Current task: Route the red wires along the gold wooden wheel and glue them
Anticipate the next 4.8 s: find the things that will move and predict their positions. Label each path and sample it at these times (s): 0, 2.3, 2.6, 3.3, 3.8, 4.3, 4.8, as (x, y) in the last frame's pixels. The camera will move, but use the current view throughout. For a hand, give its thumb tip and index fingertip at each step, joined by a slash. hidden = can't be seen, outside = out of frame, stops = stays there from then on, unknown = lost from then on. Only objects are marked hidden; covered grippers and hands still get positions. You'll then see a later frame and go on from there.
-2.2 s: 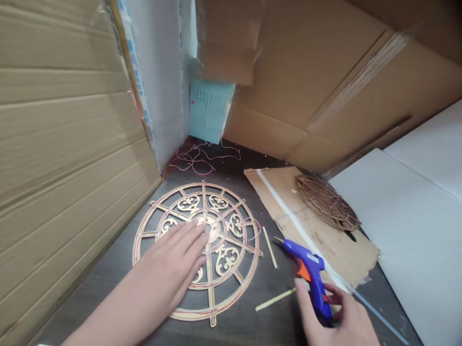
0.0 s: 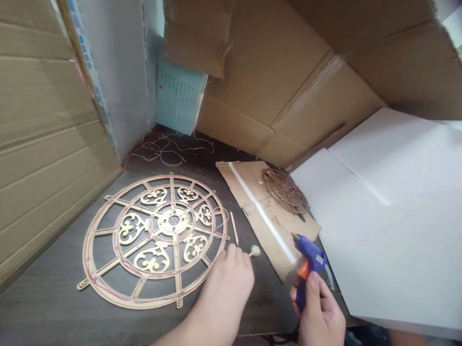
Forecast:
gold wooden wheel: (173, 221) (178, 229) (177, 228) (175, 232) (173, 233) (168, 232) (167, 222)
blue hot glue gun: (310, 258) hidden (248, 260) (245, 260) (262, 266) (292, 263) (280, 257)
wooden stick with ball end: (249, 254) (245, 240) stops
left hand: (229, 280)/(239, 275) (138, 266)/(160, 233) (144, 270)/(170, 236) (153, 280)/(172, 250) (120, 252)/(134, 238) (129, 281)/(163, 248) (188, 263)/(208, 256)

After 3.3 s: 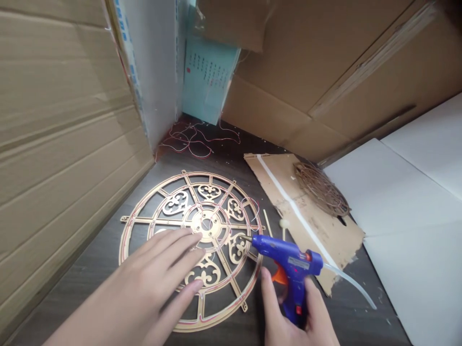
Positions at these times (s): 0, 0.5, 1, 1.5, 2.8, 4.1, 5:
gold wooden wheel: (206, 226) (207, 228) (200, 226) (199, 215) (200, 216) (209, 215) (213, 213)
blue hot glue gun: (290, 266) (312, 276) (350, 277) (330, 266) (324, 257) stops
left hand: (193, 279)/(211, 248) (162, 249)/(173, 233) (168, 275)/(200, 245) (226, 262)/(245, 256) (234, 267)/(239, 275) (225, 277)/(237, 281) (233, 276)/(240, 273)
right hand: (272, 267)/(293, 275) (283, 274)/(305, 281) (318, 274)/(336, 286) (307, 269)/(328, 278) (255, 292)/(246, 273) (251, 295)/(245, 281) (245, 291)/(240, 285)

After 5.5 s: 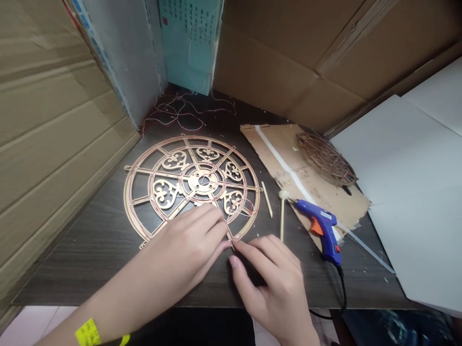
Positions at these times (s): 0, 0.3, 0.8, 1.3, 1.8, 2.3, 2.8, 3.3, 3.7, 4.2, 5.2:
gold wooden wheel: (204, 182) (204, 182) (196, 186) stops
thin red wire: (248, 208) (248, 208) (248, 208) (204, 243) (206, 247) (205, 243) (209, 242) (202, 238) (203, 238) (209, 243) (207, 243)
left hand: (226, 241)/(229, 241) (213, 245)/(221, 246) (169, 255)/(182, 251) (162, 243)/(184, 232) (195, 246)/(204, 254) (194, 241)/(197, 253) (194, 239)/(198, 252) (194, 241)/(207, 237) (195, 235)/(203, 241) (194, 242)/(202, 247) (197, 241)/(204, 256)
right hand: (239, 258)/(232, 245) (234, 269)/(225, 254) (226, 248)/(217, 242) (217, 248)/(210, 256) (213, 249)/(205, 255) (209, 249)/(202, 257) (214, 237)/(210, 242) (209, 239)/(202, 251) (209, 244)/(201, 255) (218, 246)/(211, 248) (213, 250)/(204, 254)

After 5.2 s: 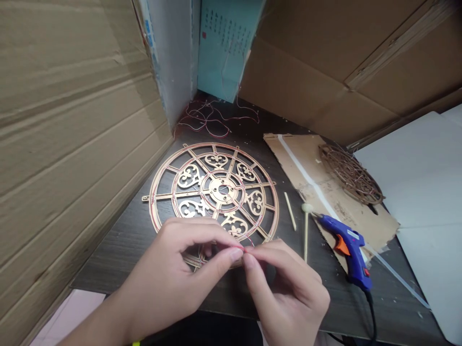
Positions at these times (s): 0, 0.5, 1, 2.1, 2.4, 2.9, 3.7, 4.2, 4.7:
thin red wire: (244, 249) (239, 245) (237, 243) (208, 243) (215, 245) (212, 247) (211, 244) stops
left hand: (235, 246)/(244, 262) (232, 244)/(236, 263) (212, 237)/(222, 233) (187, 243)/(208, 245) (197, 250)/(213, 255) (197, 249)/(213, 256) (198, 243)/(210, 247) (195, 253)/(203, 264) (191, 263)/(205, 261)
right hand: (248, 256)/(243, 260) (245, 254)/(238, 256) (254, 242)/(251, 243) (221, 253)/(211, 256) (224, 254)/(214, 254) (221, 255)/(211, 257) (218, 251)/(213, 257) stops

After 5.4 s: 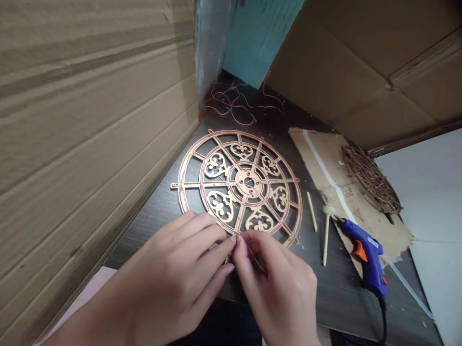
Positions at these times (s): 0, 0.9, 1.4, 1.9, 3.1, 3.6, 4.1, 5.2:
thin red wire: (238, 235) (237, 236) (234, 236) (235, 237) (242, 240) stops
left hand: (227, 256)/(236, 256) (227, 255)/(231, 260) (218, 250)/(231, 256) (217, 253)/(237, 248) (217, 251)/(234, 228) (217, 249)/(232, 236) (224, 257)/(231, 239) (223, 256)/(230, 242)
right hand: (247, 241)/(240, 247) (247, 243)/(239, 246) (244, 242)/(238, 249) (245, 242)/(239, 254) (249, 243)/(243, 252) (248, 244)/(246, 263) (249, 248)/(247, 269) (248, 254)/(243, 260)

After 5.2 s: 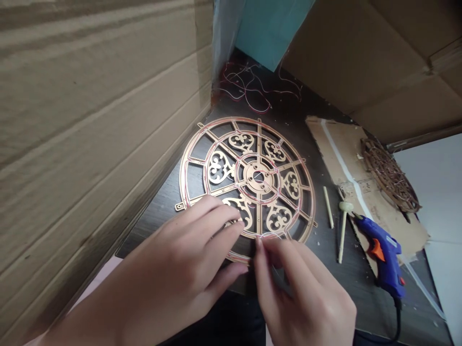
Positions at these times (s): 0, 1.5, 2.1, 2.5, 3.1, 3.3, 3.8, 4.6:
right hand: (267, 249)/(260, 255) (269, 251)/(262, 244) (269, 247)/(268, 244) (271, 248)/(264, 241) (268, 250)/(263, 253) (269, 248)/(265, 254) (276, 245)/(262, 258) (271, 245)/(265, 260)

